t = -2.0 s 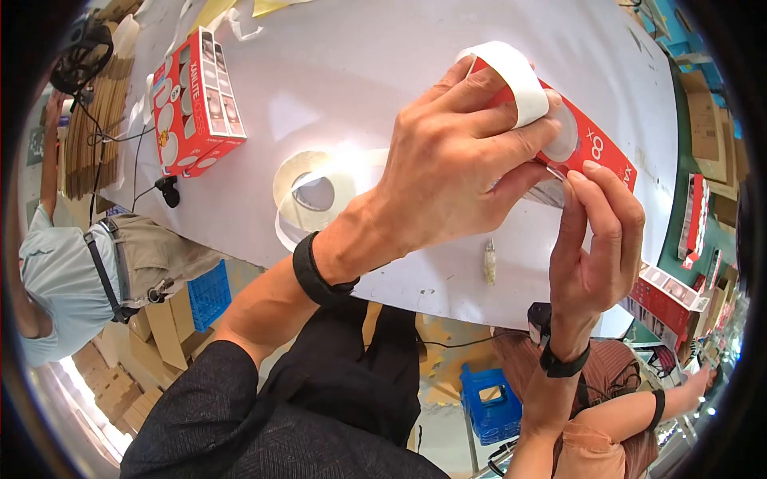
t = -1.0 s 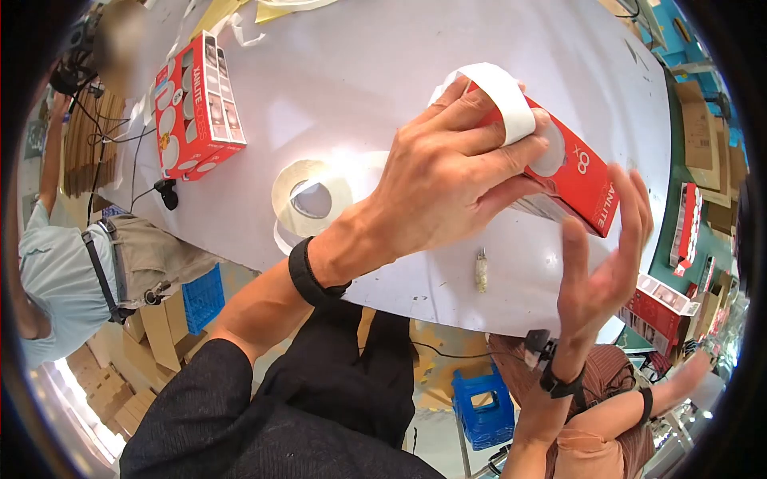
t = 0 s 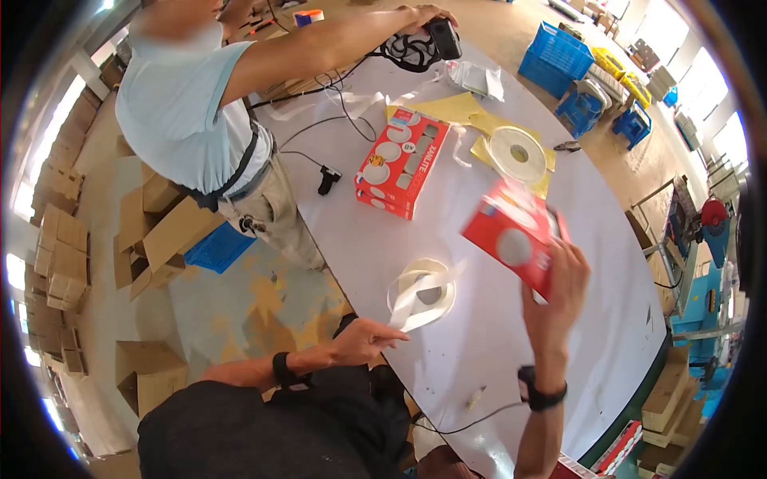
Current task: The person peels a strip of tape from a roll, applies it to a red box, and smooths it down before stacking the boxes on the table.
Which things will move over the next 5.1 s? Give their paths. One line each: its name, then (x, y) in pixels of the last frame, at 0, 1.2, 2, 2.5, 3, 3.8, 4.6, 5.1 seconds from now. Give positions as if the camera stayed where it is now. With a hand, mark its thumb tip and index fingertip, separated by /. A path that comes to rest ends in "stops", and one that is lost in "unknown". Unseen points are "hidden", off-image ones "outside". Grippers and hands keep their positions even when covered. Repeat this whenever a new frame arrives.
red Xanlite light bulb box: (515, 234) (406, 153) stops
white tape strip: (410, 309) (487, 372) (497, 470) (475, 456) (485, 460) (467, 456) (489, 444) (505, 423)
left hand: (390, 341)/(407, 335) (453, 381)/(476, 407) (465, 458)/(525, 450) (459, 453)/(508, 448) (446, 466)/(447, 468) (455, 464)/(448, 467) (465, 449)/(458, 453) (472, 433)/(469, 442)
right hand: (534, 277)/(551, 242) (468, 409)/(445, 391) outside/(530, 473) (511, 478)/(515, 468) (521, 468)/(514, 446) (485, 458)/(474, 453) (464, 458)/(484, 460) (468, 442)/(489, 441)

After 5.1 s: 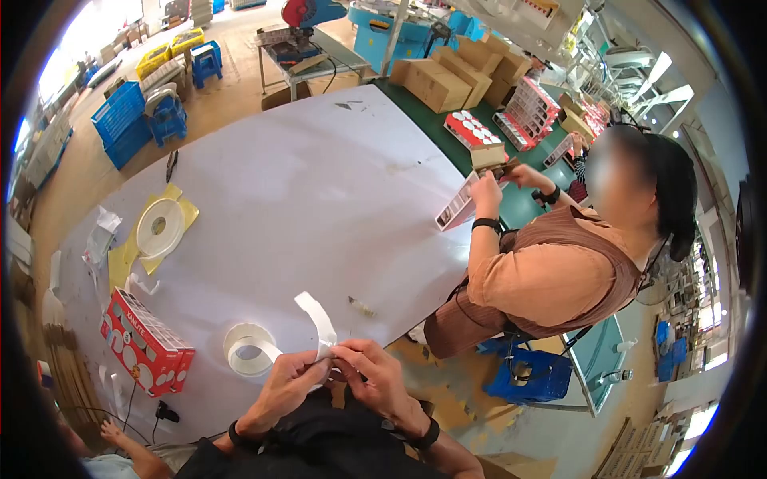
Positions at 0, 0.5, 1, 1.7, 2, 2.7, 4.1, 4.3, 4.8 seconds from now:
white tape strip: (324, 329) (297, 325) (307, 333) (287, 333) (280, 331) (278, 328) (192, 316) (198, 311) (272, 264)
left hand: (325, 363)/(342, 360) (306, 367)/(323, 362) (311, 361)/(326, 355) (288, 349)/(304, 345) (281, 348)/(297, 343) (281, 350)/(297, 345) (196, 330)/(207, 320) (201, 323)/(210, 312) (285, 281)/(288, 275)
right hand: (341, 363)/(335, 348) (321, 367)/(315, 352) (346, 366)/(345, 352) (333, 367)/(334, 356) (327, 365)/(327, 355) (329, 366)/(329, 357) (339, 286)/(342, 281) (349, 267)/(352, 263) (391, 188)/(395, 192)

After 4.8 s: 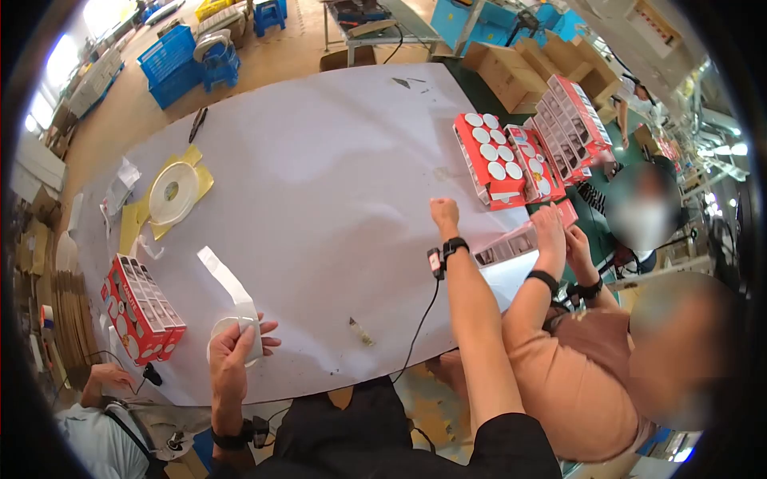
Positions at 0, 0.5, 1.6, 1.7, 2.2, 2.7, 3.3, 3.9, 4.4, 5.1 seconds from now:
white tape strip: (242, 302) (278, 267) (333, 210) (325, 213) (243, 255) (233, 198) (370, 114) (450, 143) (428, 152) (441, 144)
red tray of eight bulbs: (489, 158) (452, 155) (433, 198) (431, 220) (431, 271) stops
stack of red boxes: (560, 144) (560, 144) (560, 144) (560, 144) (560, 144) (560, 144) (560, 144) (560, 144) (560, 144) (534, 132)
red Xanlite light bulb box: hidden hidden hidden hidden (616, 98) (616, 98) (570, 99) (574, 106) stops
left hand: (251, 328)/(261, 316) (283, 281)/(289, 272) (355, 212)/(358, 210) (337, 213)/(342, 210) (242, 235)/(255, 226) (245, 198)/(262, 191) (390, 120)/(391, 126) (460, 155)/(456, 162) (464, 167)/(458, 175) (496, 155)/(483, 165)
right hand: (430, 198)/(435, 202) (452, 176)/(450, 177) (452, 253)/(455, 249) (455, 277)/(458, 273) (466, 343)/(475, 342) (530, 144)/(551, 118) (585, 94)/(601, 108) (621, 167)/(620, 174) (587, 199)/(579, 202) (590, 178)/(577, 176)

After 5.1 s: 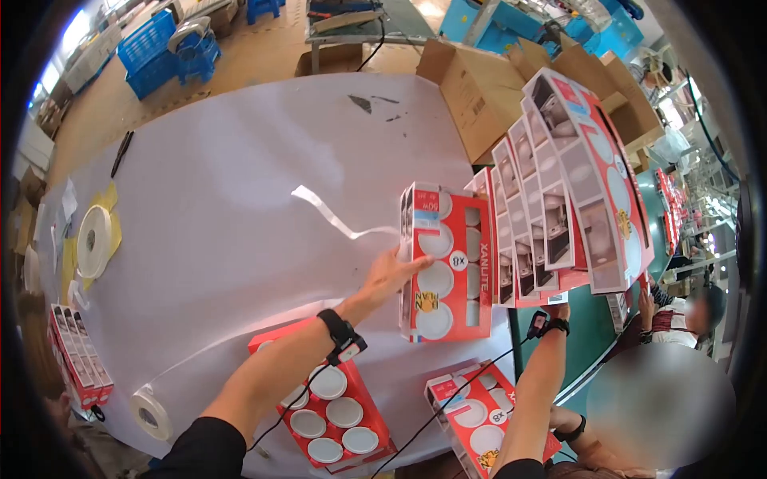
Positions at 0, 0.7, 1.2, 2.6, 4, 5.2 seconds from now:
white tape strip: (348, 230) (273, 177) (284, 113) (270, 251) (116, 355) hidden
stack of red boxes: (503, 239) (394, 229) (402, 207) (406, 210) (152, 267) (152, 267)
red Xanlite light bulb box: (587, 174) (587, 174) (500, 114) (333, 162) (102, 283) (102, 283)
left hand: (433, 258)/(416, 260) (333, 180)/(325, 191) (424, 45)/(418, 86) (271, 198)/(279, 198) (97, 338)/(105, 334) unknown
right hand: (585, 277)/(567, 266) (554, 219)/(520, 196) (593, 168)/(559, 153) (472, 247)/(475, 239) unknown

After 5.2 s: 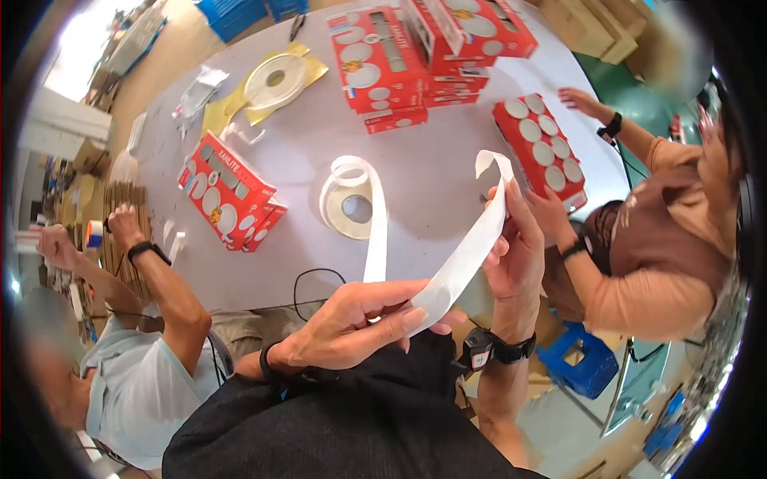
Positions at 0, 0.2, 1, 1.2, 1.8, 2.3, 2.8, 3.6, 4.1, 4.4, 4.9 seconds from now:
white tape strip: (465, 257) (513, 292) (492, 252) (348, 197) (221, 127) (296, 98) (319, 182) (435, 150) (441, 129) (423, 123) (398, 160)
red Xanlite light bulb box: (375, 54) (375, 54) (375, 54) (375, 54) (368, 55) (421, 173) (503, 227) (485, 167) (473, 157) (457, 148) (452, 155)
left hand: (420, 313)/(450, 284) (470, 346)/(496, 323) (464, 314)/(485, 297) (319, 219)/(337, 194) (229, 134)/(214, 120) (307, 126)/(339, 114) (381, 218)/(366, 191) (455, 174)/(449, 153) (461, 176)/(458, 141) (446, 158)/(443, 133) (415, 209)/(431, 171)
right hand: (520, 187)/(490, 193) (565, 219)/(542, 217) (528, 194)/(503, 201) (470, 160)/(445, 175) (385, 86)/(382, 95) (495, 209)/(477, 201) (584, 263)/(568, 254) (510, 202)/(533, 153) (485, 173)/(486, 140) (471, 160)/(471, 131) (469, 149)/(473, 103)

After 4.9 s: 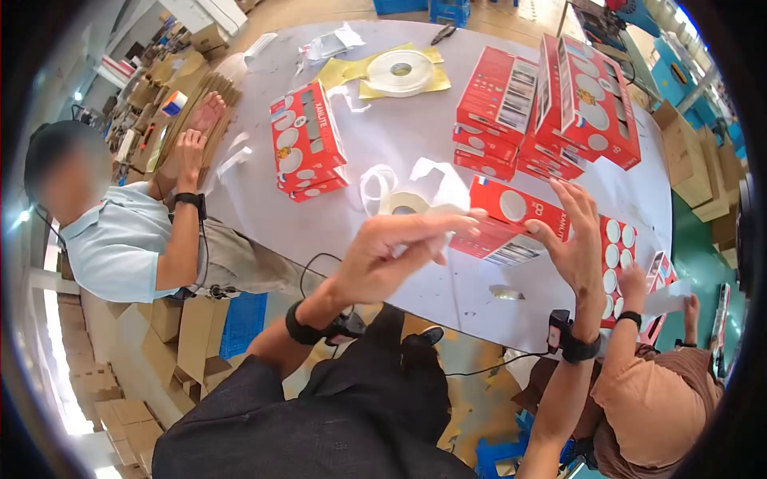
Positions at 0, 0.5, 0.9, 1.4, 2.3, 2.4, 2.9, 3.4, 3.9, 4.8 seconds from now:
white tape strip: (448, 192) (529, 289) (533, 329) (523, 328) (518, 349) (516, 346) (506, 333) (488, 325) (487, 304) (443, 301)
left hand: (438, 246)/(472, 220) (481, 344)/(513, 254) (483, 383)/(513, 371) (453, 386)/(491, 376) (462, 390)/(495, 379) (462, 388)/(494, 379) (448, 390)/(479, 383) (443, 387)/(474, 378) (445, 366)/(469, 361) (424, 362)/(431, 364)
right hand: (527, 223)/(554, 182) (564, 278)/(538, 281) (564, 316)/(540, 317) (542, 364)/(505, 346) (555, 349)/(518, 356) (559, 341)/(521, 353) (541, 309)/(513, 322) (516, 303)/(490, 321) (478, 380)/(501, 371) (459, 359)/(470, 348)

